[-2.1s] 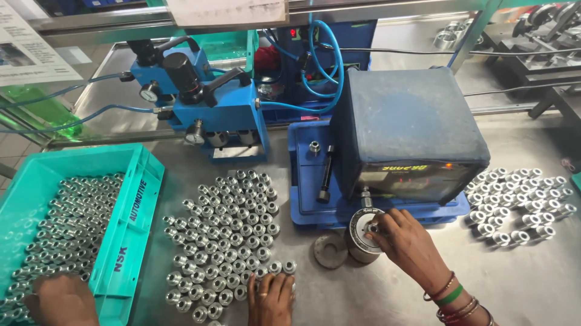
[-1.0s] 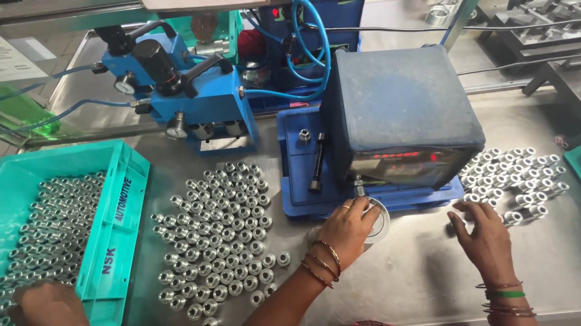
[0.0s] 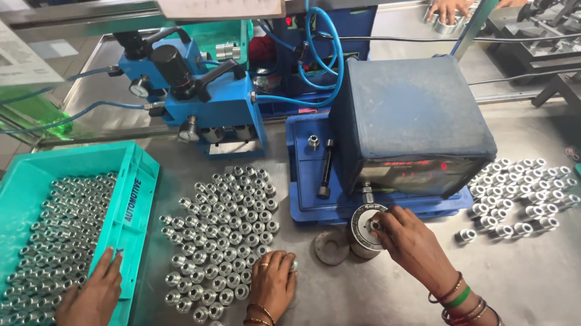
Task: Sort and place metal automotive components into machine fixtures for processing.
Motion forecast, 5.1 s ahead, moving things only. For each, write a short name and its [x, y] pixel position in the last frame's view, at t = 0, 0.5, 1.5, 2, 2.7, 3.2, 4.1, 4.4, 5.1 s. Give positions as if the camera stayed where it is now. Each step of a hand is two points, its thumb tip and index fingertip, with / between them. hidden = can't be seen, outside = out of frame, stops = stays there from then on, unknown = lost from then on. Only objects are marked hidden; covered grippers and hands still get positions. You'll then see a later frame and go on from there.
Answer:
small silver metal sleeve: [373, 225] [375, 222] [465, 235] [471, 229] stops
small silver metal sleeve: [292, 265] [295, 265] [381, 227] [371, 224] [373, 224] [458, 230] [434, 227] [451, 233] hidden
small silver metal sleeve: hidden hidden hidden [274, 267] [298, 255] [317, 245] hidden hidden [373, 224]
left hand: [296, 273]/[293, 255] [294, 276]/[294, 257] [386, 249]/[387, 218] [291, 280]/[286, 262] [284, 273]/[283, 254] [326, 251]/[316, 237] [376, 237]/[394, 222] [377, 231]/[393, 220] [296, 298]/[287, 282]
right hand: [373, 234]/[378, 221] [374, 232]/[377, 217] [448, 233]/[454, 218] [375, 234]/[376, 222] [371, 233]/[378, 215] [449, 234]/[457, 227] [441, 236]/[432, 215] [450, 237]/[452, 221] [378, 234]/[372, 218]

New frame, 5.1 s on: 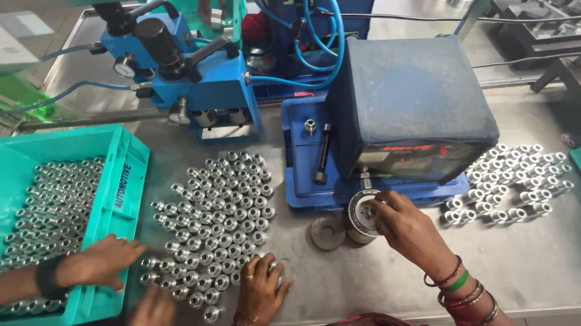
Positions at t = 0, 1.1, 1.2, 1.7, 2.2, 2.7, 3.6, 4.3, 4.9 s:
small silver metal sleeve: [369, 210] [384, 207] [426, 198] hidden hidden hidden hidden hidden hidden
small silver metal sleeve: [271, 266] [330, 234] [363, 216] [341, 223] [323, 242] [303, 262] [292, 265] [293, 259] [292, 259]
stepped steel sleeve: hidden hidden hidden outside outside [541, 140] [358, 215] stops
left hand: [290, 282]/[281, 266] [330, 244]/[326, 222] [359, 225]/[356, 202] [340, 230]/[334, 212] [259, 265]/[250, 250] [304, 270]/[300, 252] [302, 279]/[303, 262] [300, 276]/[301, 255] [303, 280]/[304, 262]
right hand: [374, 221]/[368, 204] [387, 214]/[395, 194] [421, 209]/[433, 190] outside outside unknown

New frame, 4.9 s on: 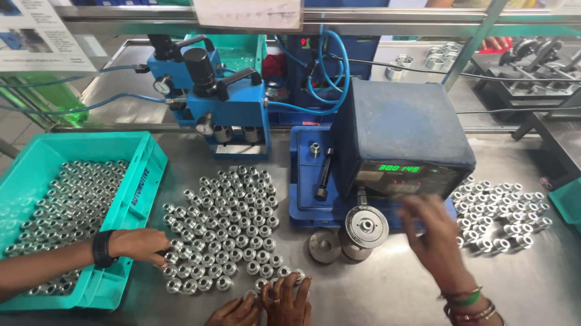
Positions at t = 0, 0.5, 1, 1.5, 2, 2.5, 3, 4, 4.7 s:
small silver metal sleeve: [298, 275] [297, 275] [297, 274] [298, 273] [300, 275] [310, 264] stops
left hand: [306, 300]/[308, 280] [306, 300]/[307, 281] [306, 299]/[307, 282] [306, 298]/[306, 282] [316, 292]/[312, 275] [353, 249]/[342, 224] [370, 246]/[351, 218] [362, 247]/[345, 221] [354, 249]/[339, 224]
right hand: [396, 213]/[398, 193] [365, 232]/[367, 220] [362, 232]/[368, 221] [363, 231]/[369, 222] [368, 231]/[367, 219] [372, 232]/[371, 219] [371, 234]/[374, 218] [369, 234]/[371, 218] [366, 234]/[373, 220]

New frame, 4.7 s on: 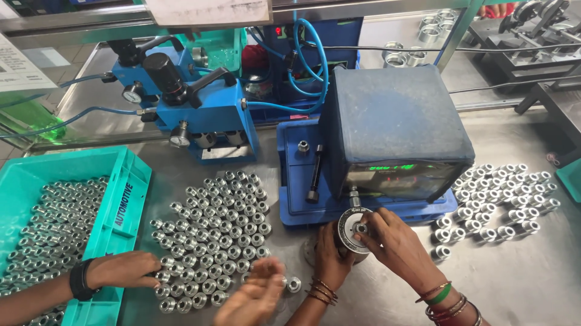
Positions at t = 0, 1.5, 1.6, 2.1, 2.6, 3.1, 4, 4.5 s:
left hand: [350, 249]/[332, 224] [354, 252]/[341, 225] [354, 252]/[342, 224] [351, 245]/[342, 223] [354, 245]/[345, 224] stops
right hand: [358, 238]/[366, 222] [383, 228]/[383, 216] [391, 228]/[391, 218] [391, 236]/[391, 226] [363, 240]/[360, 223] stops

